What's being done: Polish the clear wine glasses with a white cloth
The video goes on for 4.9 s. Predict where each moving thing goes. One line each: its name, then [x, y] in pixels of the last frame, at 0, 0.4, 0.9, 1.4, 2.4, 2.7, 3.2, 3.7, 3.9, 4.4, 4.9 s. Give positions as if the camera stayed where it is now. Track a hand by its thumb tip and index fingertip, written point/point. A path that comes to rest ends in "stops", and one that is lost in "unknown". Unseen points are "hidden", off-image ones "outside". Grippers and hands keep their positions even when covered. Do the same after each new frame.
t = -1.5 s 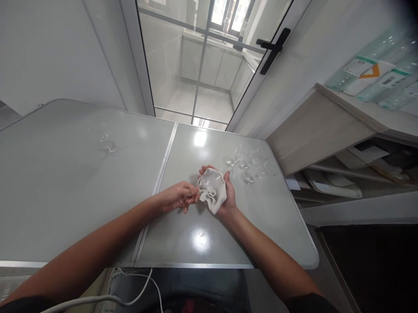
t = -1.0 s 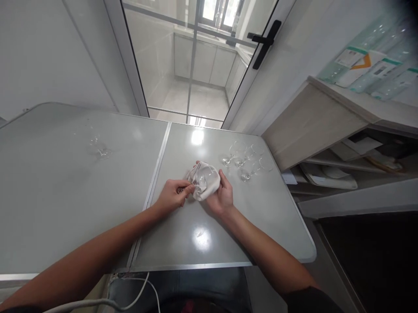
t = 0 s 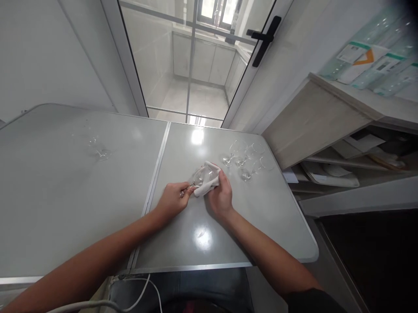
white cloth: [208, 183] [213, 168] [205, 192] [210, 184] [194, 183] [193, 184] [193, 198] [196, 198] [194, 188] [193, 192] [197, 199]
clear wine glass: [203, 178] [201, 181] [207, 203] [193, 167] [198, 177] [202, 183] [187, 178] stops
left hand: [193, 188]/[185, 199] [190, 190]/[185, 198] [193, 202]/[189, 203] [189, 176]/[192, 183] [194, 187]/[191, 197] [192, 188]/[190, 190] [184, 183]/[192, 168] [182, 179]/[191, 171] [186, 184]/[186, 167] [187, 187]/[187, 168] [185, 185]/[191, 169]
right hand: [220, 171]/[208, 164] [195, 189]/[188, 182] [206, 183]/[197, 197] [217, 169]/[211, 168] [199, 189]/[194, 185] [192, 195]/[190, 184] [197, 195]/[193, 195] [196, 188]/[194, 196] [193, 192]/[196, 194] [193, 194]/[195, 194] [198, 193]/[199, 196]

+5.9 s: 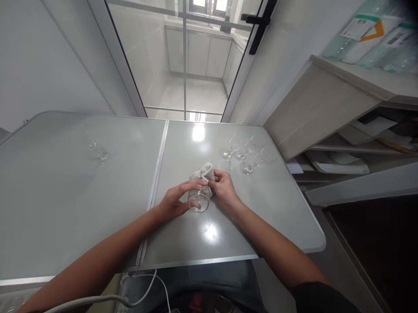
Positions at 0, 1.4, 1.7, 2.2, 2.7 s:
white cloth: [205, 176] hidden hidden hidden [199, 196]
clear wine glass: [199, 197] [191, 175] [216, 165] [237, 161] [239, 161]
left hand: [199, 206]/[200, 188] [195, 187]/[186, 161] [184, 174]/[182, 164] [182, 172]/[185, 171] [105, 158]/[110, 158]
right hand: [202, 176]/[204, 176] [202, 201]/[188, 189] [217, 194]/[211, 171] [231, 186]/[232, 168] [201, 187]/[193, 182]

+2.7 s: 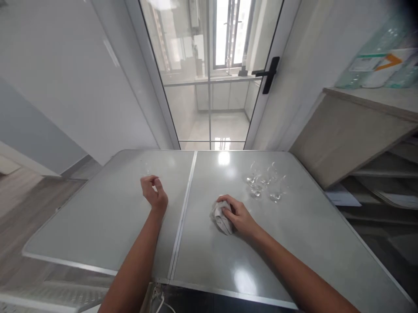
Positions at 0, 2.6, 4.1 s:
white cloth: [223, 217] [218, 234] [239, 241]
clear wine glass: [150, 176] [208, 228] [225, 236]
left hand: [158, 179]/[159, 180] [208, 243]/[207, 225] [220, 246]/[220, 225]
right hand: [224, 208]/[217, 203] [216, 245]/[206, 221] [241, 247]/[242, 234]

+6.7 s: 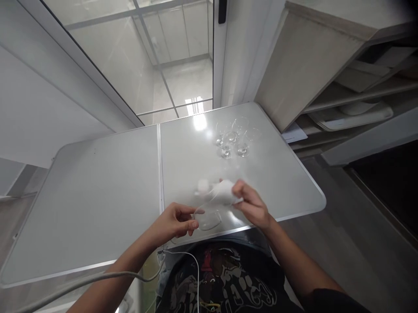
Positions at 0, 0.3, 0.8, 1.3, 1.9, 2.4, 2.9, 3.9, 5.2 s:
white cloth: [221, 192] [211, 214] [208, 225] [215, 209] [213, 226] [210, 199] [210, 187] [207, 202] [208, 198]
clear wine glass: [206, 218] [206, 223] [205, 221] [208, 212] [206, 221] [203, 204] [200, 191] [205, 197] [188, 192]
left hand: [200, 224]/[205, 216] [201, 231]/[202, 224] [201, 236]/[195, 210] [202, 223]/[197, 217] [204, 227]/[205, 214] [203, 213]/[197, 199] [197, 199]/[189, 192] [204, 194]/[204, 204] [182, 187]/[190, 182]
right hand: [234, 204]/[240, 199] [228, 222]/[213, 205] [218, 226]/[197, 226] [215, 211]/[209, 213] [218, 225]/[206, 228] [213, 202]/[210, 206] [209, 196]/[207, 175] [213, 213]/[203, 199] [210, 201]/[205, 193]

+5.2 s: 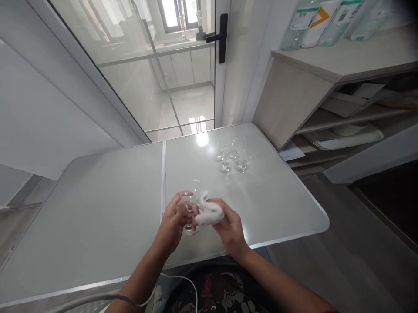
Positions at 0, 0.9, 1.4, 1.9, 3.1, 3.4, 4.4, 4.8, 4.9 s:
white cloth: [209, 211] [203, 218] [204, 223] [196, 225] [202, 209] [200, 216] [185, 226] [182, 222] [183, 219]
clear wine glass: [190, 205] [193, 207] [193, 210] [185, 210] [173, 220] [175, 232] [150, 237] [157, 244] [157, 240]
left hand: [185, 199]/[193, 195] [202, 213]/[197, 193] [210, 215]/[203, 201] [200, 205]/[190, 198] [177, 215]/[171, 212] [179, 222]/[175, 218] [151, 231]/[143, 231] [159, 239]/[149, 241] [159, 237]/[149, 239]
right hand: [211, 215]/[207, 207] [203, 232]/[197, 222] [197, 237]/[195, 226] [194, 233]/[189, 216] [208, 202]/[199, 197] [192, 210]/[194, 218] [178, 218]/[179, 221] [169, 223]/[180, 233] [170, 222]/[179, 228]

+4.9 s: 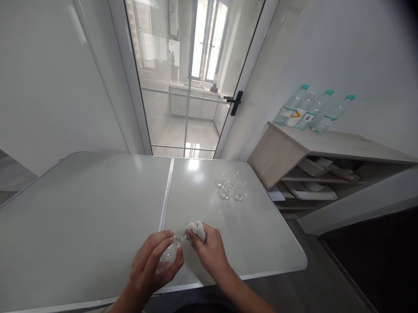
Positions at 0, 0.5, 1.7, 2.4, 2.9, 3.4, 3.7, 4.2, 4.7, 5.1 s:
white cloth: [196, 231] [207, 230] [252, 233] [251, 234] [253, 235] [253, 236] [252, 235] [252, 238] stops
clear wine glass: [226, 189] [226, 189] [226, 189] [226, 189] [226, 189] [224, 189] [220, 189] [202, 187] [144, 184] [128, 191]
clear wine glass: [171, 248] [178, 230] [221, 182] [223, 185] [223, 185] [223, 186] [221, 186] [201, 185] [138, 184] [122, 191]
clear wine glass: [221, 179] [221, 179] [221, 179] [221, 179] [221, 179] [220, 181] [217, 181] [200, 180] [143, 179] [128, 184]
left hand: [176, 243]/[176, 240] [183, 225]/[183, 220] [225, 187]/[225, 174] [239, 181]/[235, 172] [233, 185]/[232, 181] [228, 184]/[230, 183] [221, 181]/[226, 182] [199, 175]/[203, 175] [138, 176]/[141, 173] [120, 184]/[122, 179]
right hand: [186, 230]/[189, 241] [204, 229]/[205, 237] [257, 224]/[255, 224] [257, 225]/[255, 225] [258, 225]/[255, 226] [258, 225]/[255, 227] [257, 225]/[255, 227] [256, 226]/[254, 227] stops

